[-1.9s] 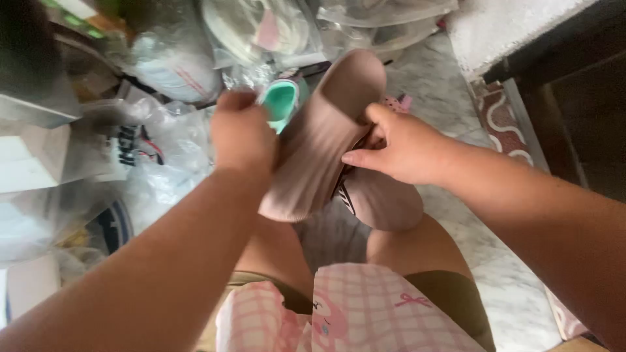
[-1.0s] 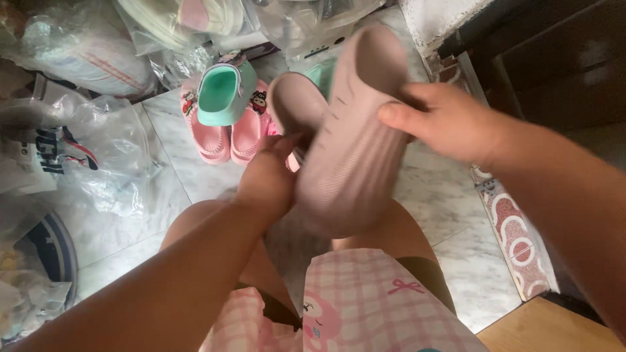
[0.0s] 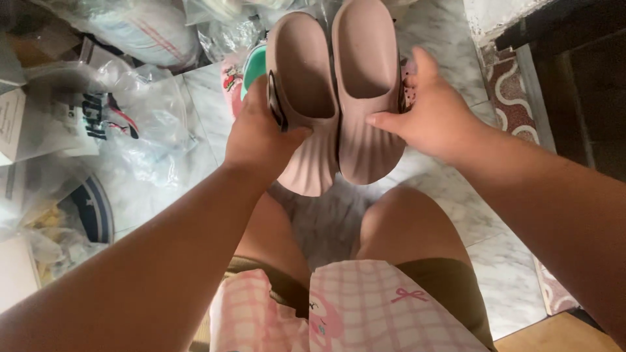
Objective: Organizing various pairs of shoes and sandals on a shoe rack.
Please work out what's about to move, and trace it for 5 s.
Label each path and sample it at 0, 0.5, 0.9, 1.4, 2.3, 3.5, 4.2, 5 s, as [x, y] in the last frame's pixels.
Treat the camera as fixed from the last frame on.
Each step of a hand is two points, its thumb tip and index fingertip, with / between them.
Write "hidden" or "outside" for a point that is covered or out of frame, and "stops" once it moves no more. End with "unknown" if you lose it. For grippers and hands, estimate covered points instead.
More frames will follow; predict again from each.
mauve clog with black stripes: [369, 93] [371, 102] [364, 97] [281, 11] outside outside stops
mauve clog with black stripes: [304, 103] [300, 111] [287, 113] [172, 39] outside outside stops
left hand: [307, 132]/[272, 78] [298, 178]/[279, 151] [285, 169]/[269, 146] [205, 117]/[193, 84] outside [235, 57]/[218, 42] [162, 114]/[164, 101] outside
right hand: [373, 120]/[417, 48] [384, 158]/[394, 140] [394, 146]/[397, 131] [360, 68]/[355, 50] outside outside [320, 4]/outside [59, 120]/[89, 105]

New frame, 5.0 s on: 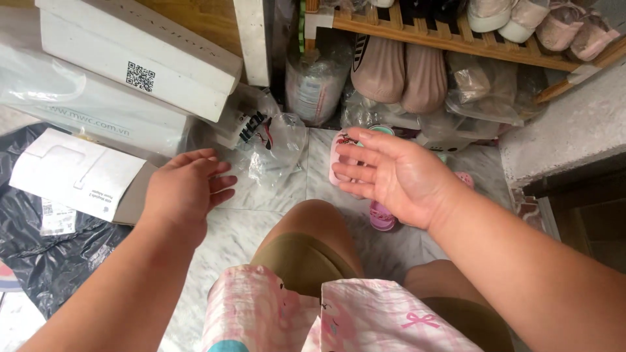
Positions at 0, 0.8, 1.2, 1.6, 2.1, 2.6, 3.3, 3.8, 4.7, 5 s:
white NAGASHOES shoebox: [142, 54] [142, 54] [142, 54] [142, 54] [142, 54] [79, 65] [187, 92] [304, 85] outside hidden
left hand: [211, 160]/[216, 153] [207, 151]/[215, 146] [196, 125]/[198, 137] [196, 101]/[197, 127] [187, 86]/[190, 128] [172, 96]/[121, 135] [184, 136]/[201, 162] [328, 140]/[314, 165] outside unknown
right hand: [369, 136]/[347, 135] [346, 127]/[324, 128] [287, 106]/[270, 110] [232, 61]/[220, 78] [184, 85]/[183, 96] [159, 65]/[166, 80] [287, 101]/[287, 112] [523, 125]/[434, 156] outside unknown

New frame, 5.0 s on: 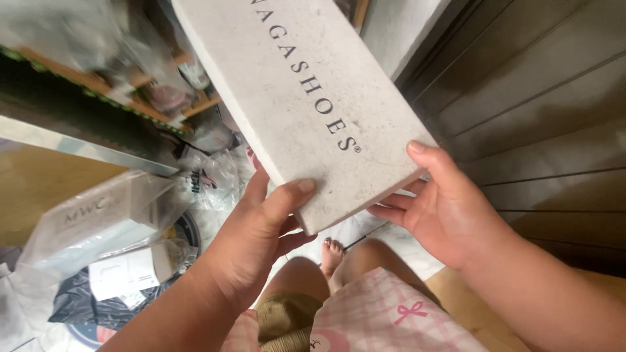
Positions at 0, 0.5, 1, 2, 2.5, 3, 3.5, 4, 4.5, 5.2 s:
white NAGASHOES shoebox: [305, 98] outside outside outside outside outside outside outside outside hidden
left hand: [306, 182]/[295, 162] [343, 74]/[312, 77] [206, 82]/[218, 107] [141, 17]/[164, 37] outside outside outside outside outside outside
right hand: [418, 147]/[389, 148] [497, 40]/[444, 57] outside/[437, 25] outside/[416, 32] outside/[415, 25] outside/[398, 32] [367, 5]/[354, 30] outside/[364, 21] [345, 28]/[366, 80] [149, 34]/[151, 166]

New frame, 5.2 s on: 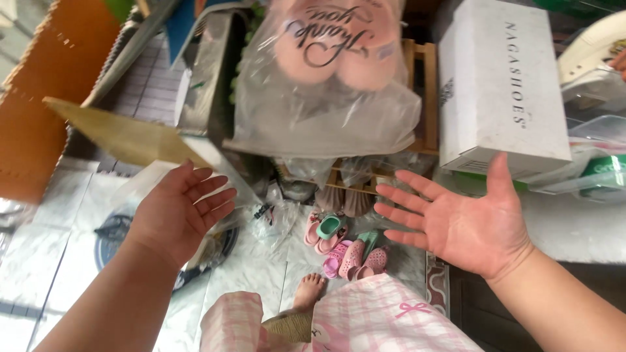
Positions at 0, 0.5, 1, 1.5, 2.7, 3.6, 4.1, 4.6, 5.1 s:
shoebox in MWC plastic bag: [156, 186] [156, 186] [156, 186] [156, 186] [156, 186] [156, 186] [156, 186] [161, 206] [161, 204]
left hand: [186, 164]/[209, 174] [80, 310]/[118, 301] outside outside [131, 296]/[142, 306] [181, 236]/[187, 244] [182, 224]/[178, 238] [182, 222]/[179, 235] [168, 218]/[163, 229]
right hand: [510, 150]/[397, 175] [359, 168]/[283, 238] [179, 222]/[183, 284] [61, 266]/[114, 310] [387, 348]/[345, 338] [319, 255]/[301, 252] [272, 238]/[256, 240] [221, 232]/[211, 236] [226, 253]/[230, 247]

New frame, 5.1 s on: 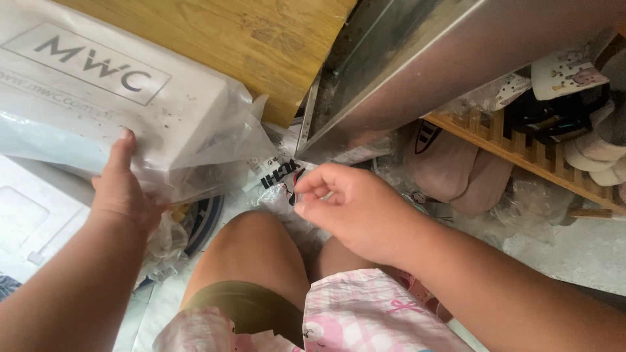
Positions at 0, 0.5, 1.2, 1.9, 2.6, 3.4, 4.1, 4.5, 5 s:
shoebox in MWC plastic bag: [108, 98] [123, 106] [202, 128] [405, 141] hidden hidden hidden hidden hidden
left hand: [131, 133]/[119, 159] [129, 147]/[148, 153] [145, 119]/[136, 131] [441, 192]/[355, 195] unknown
right hand: [303, 211]/[300, 198] [312, 209]/[306, 200] [434, 206]/[413, 202] outside/[576, 197] unknown

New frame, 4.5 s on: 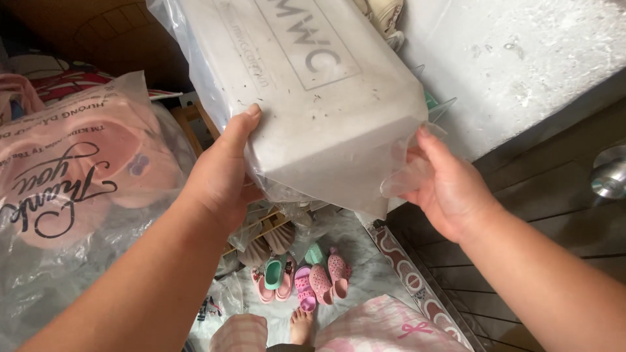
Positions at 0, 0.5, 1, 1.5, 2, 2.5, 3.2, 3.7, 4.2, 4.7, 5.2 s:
shoebox in MWC plastic bag: [303, 83] [328, 75] [328, 75] hidden hidden hidden hidden hidden hidden hidden hidden
mint green child's clog: [275, 272] [275, 272] [275, 272] [275, 272] [275, 272] [275, 272] [275, 272] [275, 211] [301, 206] [340, 210] [334, 210]
left hand: [255, 108]/[271, 126] [229, 96]/[249, 113] [237, 149]/[257, 166] [225, 196]/[244, 205] [247, 196]/[262, 200] [256, 204]/[266, 207] [275, 226]/[269, 221] [273, 227]/[272, 224] [301, 221]/[300, 217] [317, 226]/[317, 218] [313, 228]/[315, 218]
right hand: [428, 129]/[401, 139] [422, 144]/[399, 148] [426, 174]/[402, 188] [407, 189]/[388, 201] [374, 183]/[365, 191] [339, 188]/[337, 196] [325, 199]/[325, 203] [322, 212]/[321, 214] [323, 218]/[325, 219] [343, 221]/[343, 222] [337, 223]/[343, 220]

